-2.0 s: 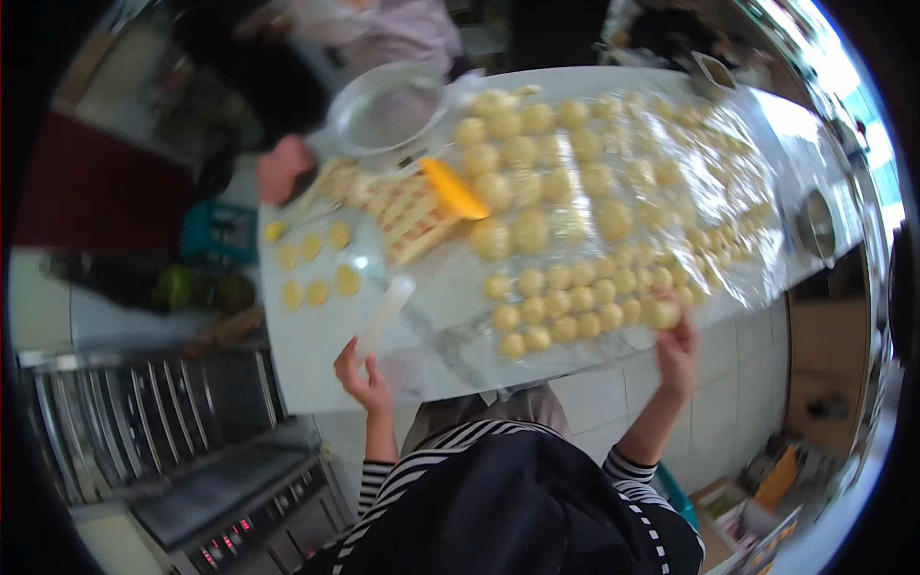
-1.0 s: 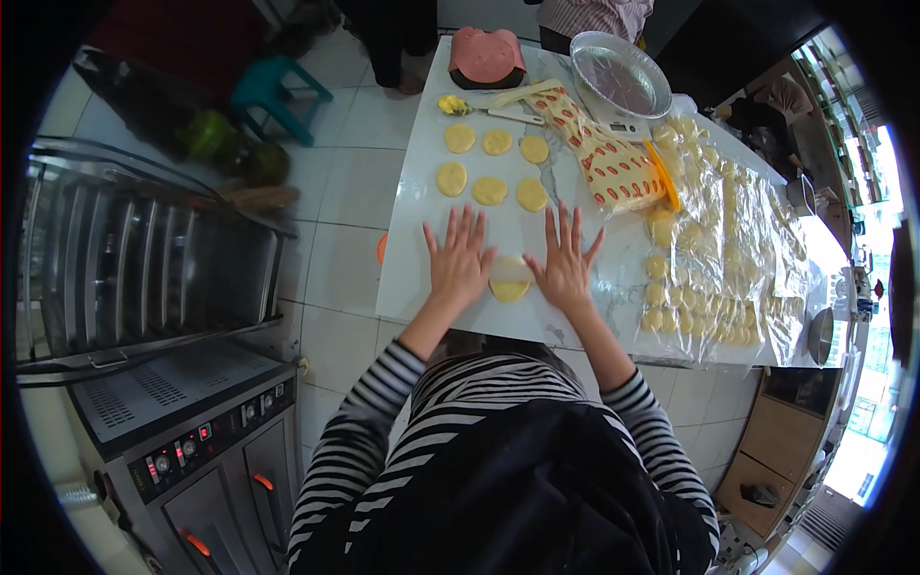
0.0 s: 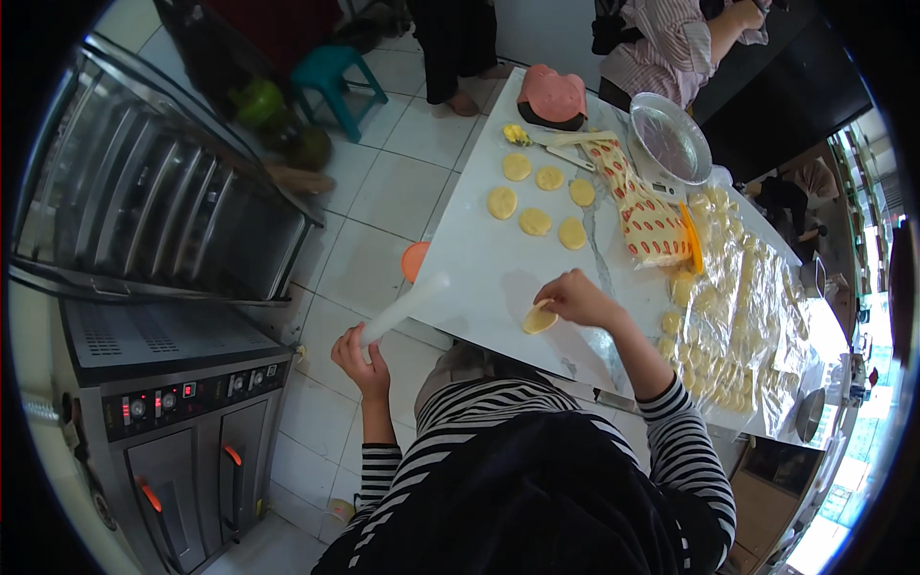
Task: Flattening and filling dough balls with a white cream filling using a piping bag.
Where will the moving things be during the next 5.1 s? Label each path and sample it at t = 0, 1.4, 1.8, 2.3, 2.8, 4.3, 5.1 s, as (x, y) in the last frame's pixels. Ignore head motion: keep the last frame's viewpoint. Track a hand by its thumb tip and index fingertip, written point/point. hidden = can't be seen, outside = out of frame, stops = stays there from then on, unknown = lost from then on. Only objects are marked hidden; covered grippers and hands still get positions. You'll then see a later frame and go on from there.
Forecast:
white rolling pin: (402, 309) (591, 231) (614, 269) (481, 228) (526, 328) (421, 315) (461, 244)
clear plastic sheet: (736, 309) (736, 309) (720, 320) (733, 312) stops
yellow dough ball: (539, 318) (476, 192) stops
yellow dough ball: hidden hidden hidden (669, 344) (519, 314) (506, 225) (492, 157)
left hand: (373, 337)/(361, 322) (585, 272)/(571, 245) (614, 299)/(596, 268) (480, 273)/(467, 257) (494, 332)/(502, 307) (366, 327)/(365, 315) (433, 261)/(424, 241)
right hand: (544, 300)/(538, 295) (734, 436)/(736, 438) (744, 420)/(744, 418) (670, 364)/(673, 330) (545, 343)/(560, 305) (517, 215)/(515, 192) (620, 223)/(632, 195)

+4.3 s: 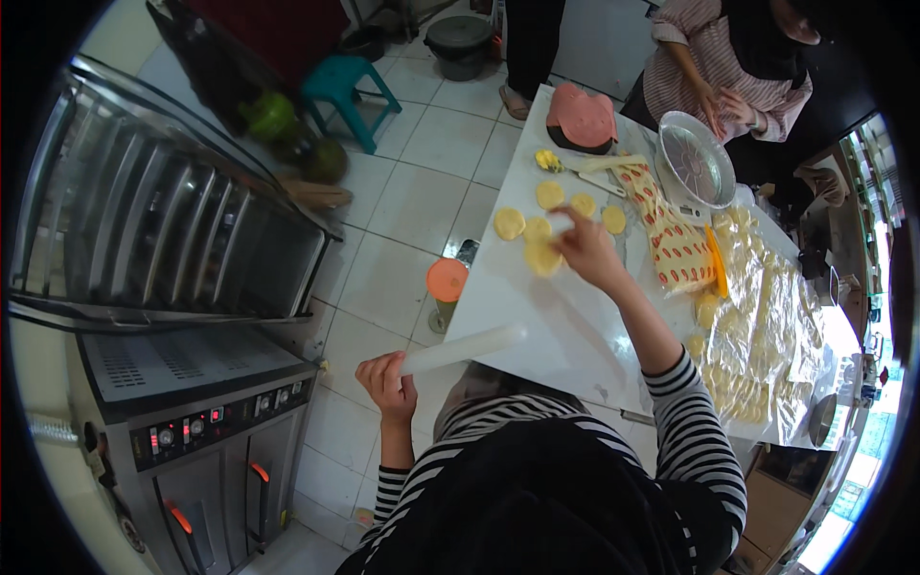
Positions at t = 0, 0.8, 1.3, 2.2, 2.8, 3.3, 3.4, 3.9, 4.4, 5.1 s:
white rolling pin: (460, 349) (498, 278) (645, 325) (504, 293) (551, 353) (555, 321) (553, 339) (472, 351) (395, 329) (514, 272)
clear plastic sheet: (755, 323) (755, 323) (719, 320) (750, 334) stops
yellow dough ball: (542, 257) (525, 185) stops
yellow dough ball: hidden hidden hidden (695, 356) (562, 332) (562, 332) (562, 332) (557, 337) (496, 254) hidden
left hand: (405, 362)/(405, 352) (471, 297)/(462, 278) (627, 338)/(628, 316) (480, 330)/(468, 311) (517, 355)/(525, 330) (535, 290)/(530, 250) (531, 324)/(528, 285) (431, 370)/(426, 356) (371, 358)/(357, 347) (512, 307)/(493, 286)
right hand: (553, 247)/(550, 224) (653, 257)/(664, 227) (751, 430)/(750, 431) (685, 375)/(702, 345) (574, 370)/(586, 334) (578, 309)/(612, 273) (573, 342)/(600, 303) (558, 328)/(556, 315) (494, 295)/(494, 267) (762, 429)/(773, 426)

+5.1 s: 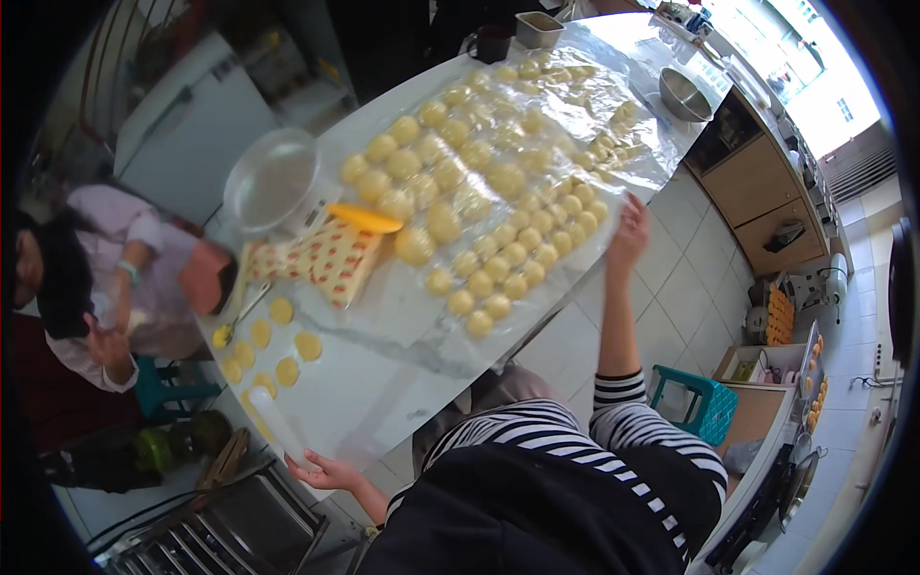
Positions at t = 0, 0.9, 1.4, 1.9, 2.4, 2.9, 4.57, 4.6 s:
white rolling pin: (280, 428) (276, 444) (311, 405) (355, 403) (379, 432) (343, 473) (322, 381) (320, 382)
yellow dough ball: hidden (674, 223) (348, 416) (348, 416) (348, 416) (293, 405) (282, 411) (282, 411)
left hand: (302, 448)/(286, 447) (325, 450)/(314, 445) (308, 443)/(299, 442) (342, 405)/(306, 386) (369, 448)/(357, 435) (338, 505)/(326, 501) (325, 424)/(304, 426) (326, 424)/(305, 425)
right hand: (617, 215)/(624, 195) (680, 227)/(675, 211) (368, 422)/(339, 398) (358, 378)/(342, 334) (369, 395)/(350, 365) (310, 394)/(289, 379) (664, 230)/(660, 217) (660, 230)/(656, 215)

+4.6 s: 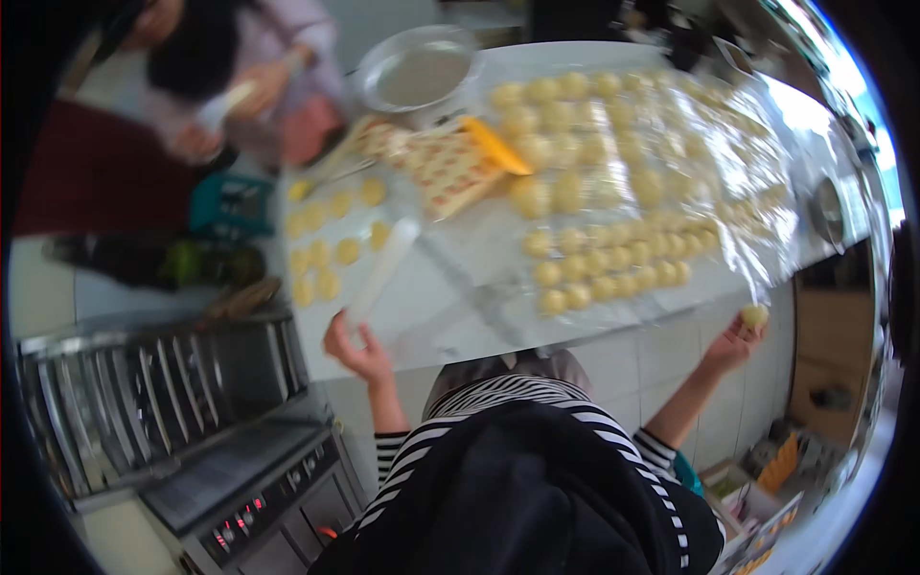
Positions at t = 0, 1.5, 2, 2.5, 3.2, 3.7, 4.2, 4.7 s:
white rolling pin: (379, 276) (421, 342) (369, 354) (330, 348) (404, 270) (464, 291) (378, 299) (401, 328)
yellow dough ball: (753, 315) (412, 313) (408, 319) (359, 279) stops
yellow dough ball: hidden hidden hidden hidden hidden (689, 278) (663, 312) (375, 340)
left hand: (363, 316)/(343, 308) (402, 353)/(392, 336) (346, 377)/(335, 369) (317, 373)/(301, 367) (384, 296)/(365, 285) (441, 317)/(423, 303) (365, 332)/(348, 323) (388, 345)/(374, 327)
right hand: (750, 319)/(754, 304) (438, 323)/(432, 285) (409, 299)/(404, 297) (373, 323)/(366, 275) (708, 311)/(709, 310) (682, 289)/(689, 268) (666, 328)/(680, 296) (436, 327)/(427, 296)

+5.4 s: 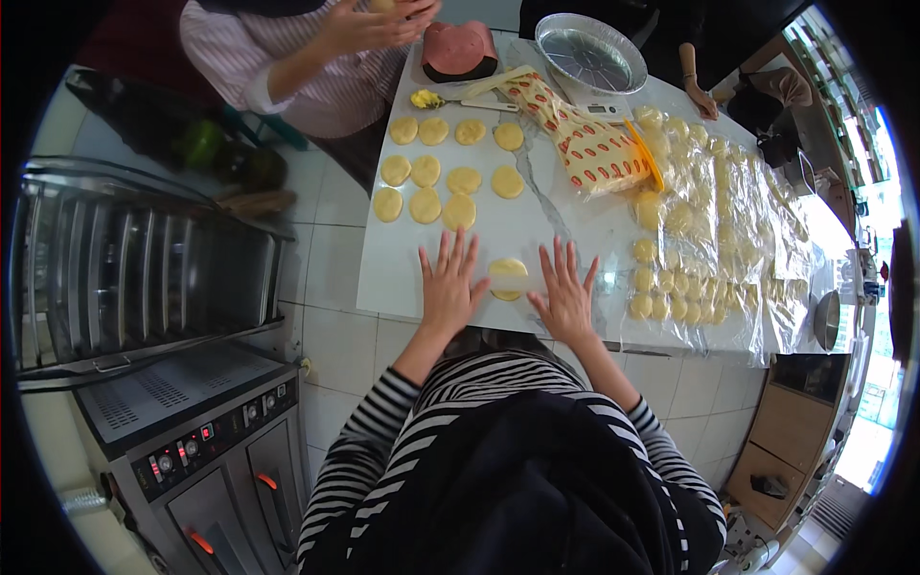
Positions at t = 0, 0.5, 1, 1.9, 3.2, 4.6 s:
white rolling pin: (507, 283) (450, 314) (359, 293) (457, 213) (441, 244) (504, 307)
yellow dough ball: (507, 279) (502, 282) (511, 217) (503, 222) stops
yellow dough ball: hidden hidden hidden hidden (626, 288) (510, 279)
left hand: (485, 271)/(471, 233) (405, 337)/(400, 323) (347, 325)/(329, 317) (443, 240)/(430, 219) (425, 278)/(411, 262) (481, 322)/(468, 298)
right hand: (530, 284)/(549, 239) (510, 280)/(501, 255) (519, 221)/(518, 208) (728, 348)/(737, 361) (633, 309)/(647, 283) (551, 276)/(557, 243)

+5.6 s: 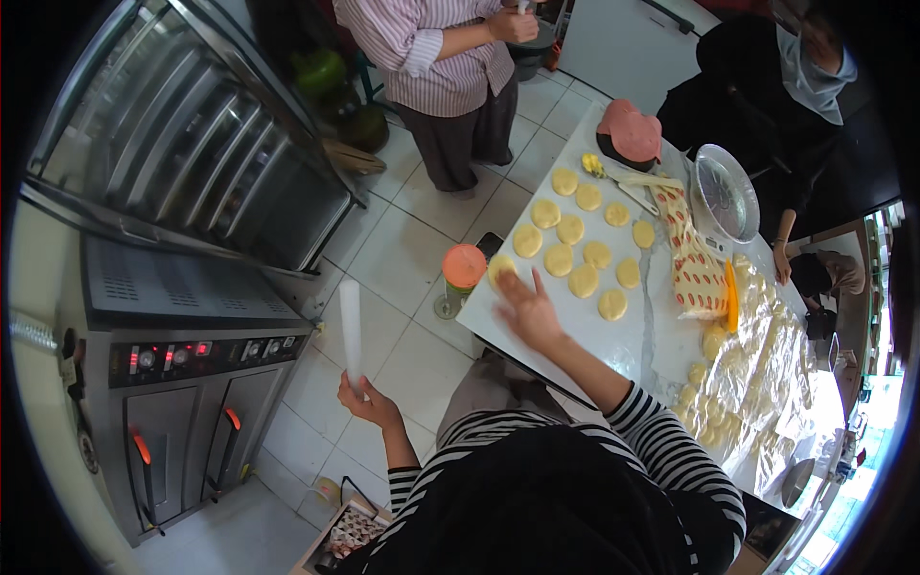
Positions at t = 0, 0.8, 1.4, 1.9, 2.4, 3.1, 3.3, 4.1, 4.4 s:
white rolling pin: (352, 336) (389, 283) (521, 326) (464, 330) (534, 343) (577, 374) (600, 349) (532, 386) (454, 356)
clear plastic sheet: (747, 367) (747, 367) (746, 385) (738, 370) stops
yellow dough ball: hidden hidden hidden (718, 458) (691, 403) (608, 361) (608, 361) (604, 362) (605, 372)
left hand: (360, 373)/(344, 369) (403, 335)/(391, 324) (524, 381)/(513, 359) (477, 386)/(464, 364) (500, 363)/(497, 349) (556, 366)/(570, 339) (588, 312)/(596, 275) (498, 382)/(496, 366) (427, 375)/(416, 363)
right hand: (503, 301)/(505, 269) (582, 320)/(608, 282) (712, 454)/(715, 442) (718, 460)/(720, 451) (674, 415)/(702, 393) (589, 396)/(614, 364) (630, 332)/(669, 312) (602, 348)/(604, 328) (601, 350)/(598, 340)

